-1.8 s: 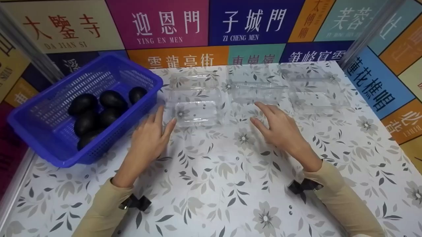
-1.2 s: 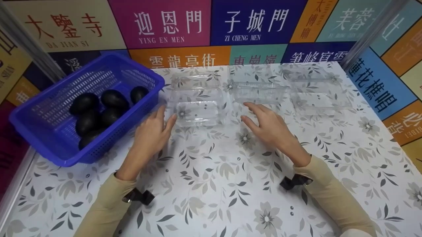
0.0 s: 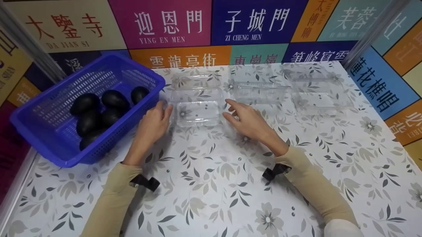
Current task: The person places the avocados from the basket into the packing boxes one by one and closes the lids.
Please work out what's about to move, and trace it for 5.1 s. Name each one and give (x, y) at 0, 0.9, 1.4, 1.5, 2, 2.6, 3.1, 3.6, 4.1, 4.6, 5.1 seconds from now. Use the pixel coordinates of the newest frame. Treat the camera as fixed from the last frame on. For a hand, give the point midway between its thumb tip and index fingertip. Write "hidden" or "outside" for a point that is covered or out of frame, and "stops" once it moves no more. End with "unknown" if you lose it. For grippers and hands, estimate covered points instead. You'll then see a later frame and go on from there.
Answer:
clear plastic clamshell box: (197, 101) (197, 103) (198, 105) (198, 105) (199, 108) (201, 111) (202, 115) (205, 118) (206, 123) (209, 126) (212, 129)
left hand: (174, 102) (176, 105) (177, 110) (177, 111) (177, 116) (180, 119) (181, 116) (183, 116) (185, 123) (187, 130) (190, 134)
right hand: (228, 104) (227, 106) (229, 107) (229, 107) (229, 108) (231, 108) (233, 111) (236, 115) (236, 113) (239, 119) (244, 124)

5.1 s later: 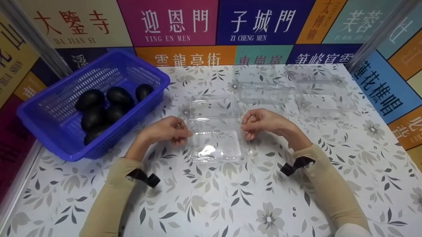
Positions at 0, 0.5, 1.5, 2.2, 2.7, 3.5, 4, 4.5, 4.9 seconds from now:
left hand: (193, 132) (194, 132) (170, 102) (144, 88) (130, 88) (128, 98) (128, 104) (126, 107) (124, 106)

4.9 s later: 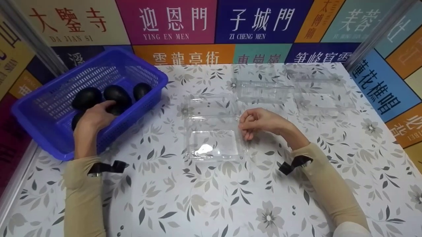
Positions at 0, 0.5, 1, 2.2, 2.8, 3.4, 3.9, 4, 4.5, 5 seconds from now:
dark avocado: (113, 111) (112, 110) (111, 105) (115, 94) (127, 92) (141, 94) (157, 100) (160, 102) (173, 109) (187, 118)
left hand: (122, 104) (122, 105) (122, 99) (126, 85) (138, 85) (153, 89) (168, 96) (171, 98) (184, 104) (197, 114)

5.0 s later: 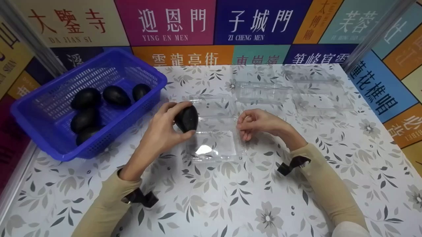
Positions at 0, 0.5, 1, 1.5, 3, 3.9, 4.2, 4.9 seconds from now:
dark avocado: (186, 118) (197, 127) (203, 134) (209, 138) (218, 141) (224, 141) stops
left hand: (196, 115) (208, 124) (215, 130) (220, 137) (228, 139) (235, 138) (236, 137) (232, 134)

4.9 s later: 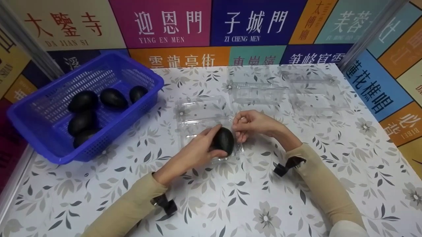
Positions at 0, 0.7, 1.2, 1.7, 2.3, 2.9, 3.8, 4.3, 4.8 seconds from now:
left hand: (229, 135) (226, 133) (224, 130) (220, 127) (214, 123) (205, 119) (188, 108) (173, 100) (158, 95)

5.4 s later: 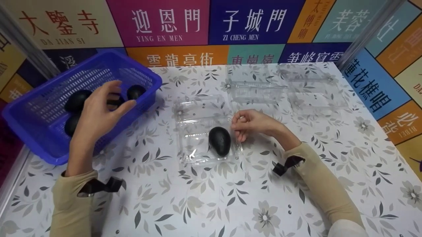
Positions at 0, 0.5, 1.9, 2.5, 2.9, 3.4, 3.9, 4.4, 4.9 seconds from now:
dark avocado: (82, 139) (82, 139) (82, 139) (82, 139) (82, 139) (83, 136) (85, 133) (89, 127) (90, 122)
left hand: (133, 89) (119, 92) (103, 115) (102, 124) (99, 128) (101, 131) (102, 129) (101, 123) (102, 116)

